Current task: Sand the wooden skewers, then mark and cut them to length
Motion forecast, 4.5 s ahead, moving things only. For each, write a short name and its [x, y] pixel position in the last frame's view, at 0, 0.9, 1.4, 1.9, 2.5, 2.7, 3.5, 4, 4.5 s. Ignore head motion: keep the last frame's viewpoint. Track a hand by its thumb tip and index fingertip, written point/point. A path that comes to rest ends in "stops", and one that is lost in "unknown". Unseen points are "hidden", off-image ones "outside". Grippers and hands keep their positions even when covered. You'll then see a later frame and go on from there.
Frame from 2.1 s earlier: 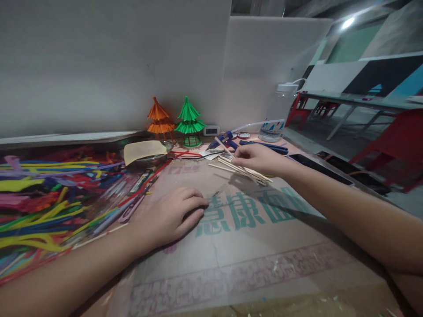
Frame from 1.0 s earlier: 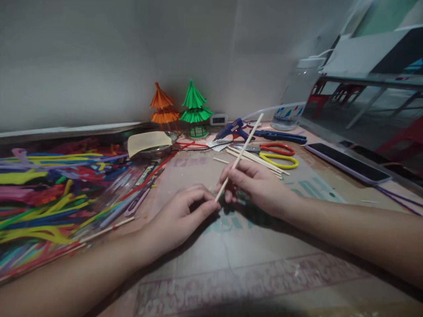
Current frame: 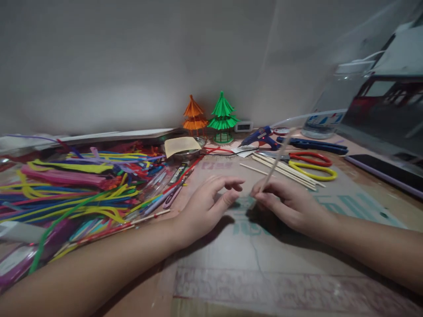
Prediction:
wooden skewer: [276, 161] [249, 194] [249, 191] [257, 189] [267, 187] [267, 192] [252, 193] [246, 201] [245, 200]
lilac pen: [173, 196] [162, 204] [156, 208] [266, 216] [320, 170] [307, 183] [283, 201] [279, 206] [278, 206]
clear plastic triangle ruler: [269, 203] [269, 203] [269, 203] [269, 203] [269, 203] [269, 203] [254, 219] [249, 216] [247, 219]
left hand: [241, 192]/[244, 185] [183, 183]/[179, 190] [176, 186]/[172, 189] [255, 178]/[243, 194] [243, 188]/[239, 190] [241, 188]/[237, 191] [244, 235]/[248, 223] [257, 246]/[254, 224] [239, 214]/[243, 207]
right hand: [253, 194]/[253, 200] [254, 194]/[256, 195] [259, 194]/[265, 197] [245, 225]/[229, 183] [294, 171]/[291, 166] [284, 176]/[283, 169] [261, 194]/[256, 197] [257, 202]/[247, 199] [255, 202]/[246, 202]

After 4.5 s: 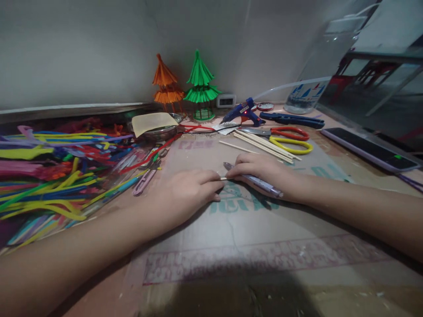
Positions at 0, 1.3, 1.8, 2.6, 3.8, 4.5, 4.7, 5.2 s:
wooden skewer: [225, 179] hidden [224, 168] [233, 178] [224, 180] stops
lilac pen: [256, 181] [266, 176] [273, 174] [264, 178] [257, 184] stops
clear plastic triangle ruler: [223, 197] [197, 226] [220, 190] [230, 192] stops
left hand: [218, 193]/[223, 186] [221, 186]/[219, 190] [203, 165]/[212, 161] [198, 218]/[224, 198] [215, 217]/[231, 197] stops
right hand: [234, 179]/[226, 180] [234, 180]/[232, 173] [243, 174]/[248, 172] [241, 175]/[241, 178] [236, 178]/[225, 180] stops

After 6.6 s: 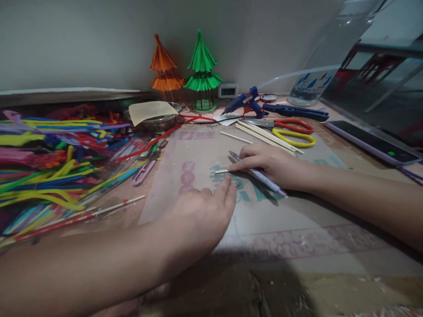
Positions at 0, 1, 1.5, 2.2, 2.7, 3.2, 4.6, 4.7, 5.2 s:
wooden skewer: [225, 171] hidden hidden [242, 168] [243, 169] [230, 171] stops
lilac pen: [260, 176] [260, 177] [306, 142] [296, 134] [299, 139] [280, 183] [281, 183] [283, 183] [285, 185]
right hand: [239, 171]/[227, 171] [239, 171]/[226, 171] [259, 139]/[257, 151] [246, 143]/[264, 156] [248, 154]/[263, 157] [241, 171]/[233, 173] [242, 175]/[230, 174] stops

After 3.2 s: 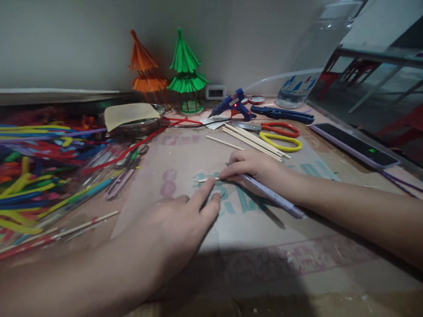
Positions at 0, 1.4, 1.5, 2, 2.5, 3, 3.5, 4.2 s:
wooden skewer: [215, 179] [214, 180] [213, 180] [213, 180] [212, 179] [204, 181] stops
left hand: [186, 220]/[214, 201] [217, 212]/[226, 193] [219, 213]/[224, 194] [216, 213]/[222, 192] [216, 207]/[220, 195] [206, 212]/[215, 200] [214, 210]/[216, 200] [209, 206]/[216, 198]

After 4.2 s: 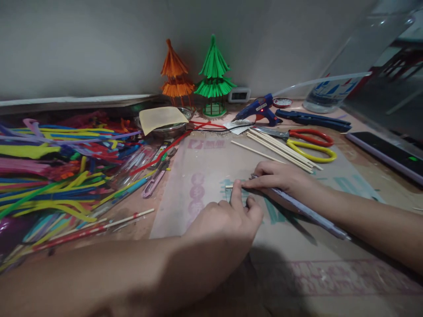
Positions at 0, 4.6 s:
wooden skewer: [231, 187] [252, 185]
lilac pen: [300, 207] [330, 171]
left hand: [237, 214]/[243, 206] [220, 221]/[240, 203]
right hand: [254, 191]/[241, 188] [267, 173]/[285, 180]

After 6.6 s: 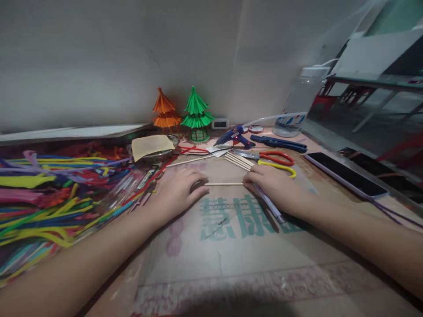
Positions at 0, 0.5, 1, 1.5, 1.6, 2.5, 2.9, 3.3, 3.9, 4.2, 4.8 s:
wooden skewer: [225, 184] [224, 181] [216, 175] [213, 161] [218, 167] [219, 186] [219, 191] [219, 200] stops
lilac pen: [268, 202] [287, 207] [288, 215] [282, 217] [279, 205] [266, 205] [261, 209] [255, 216] stops
clear plastic triangle ruler: [219, 223] [219, 223] [219, 223] [219, 223] [219, 223] [220, 216] [219, 212] [222, 215] stops
left hand: [209, 188]/[208, 181] [210, 178]/[214, 172] [199, 161]/[200, 161] [198, 172]/[206, 178] [198, 179]/[204, 181] [212, 236]/[222, 223] [199, 231]/[220, 219] [198, 242]/[218, 228] [203, 244]/[221, 225] stops
right hand: [247, 182]/[247, 188] [249, 184]/[249, 188] [246, 191]/[239, 192] [244, 191]/[241, 192] [250, 181]/[251, 185] [241, 189]/[238, 186] [238, 193]/[238, 196] [231, 202]/[229, 199] [234, 202]/[226, 201] stops

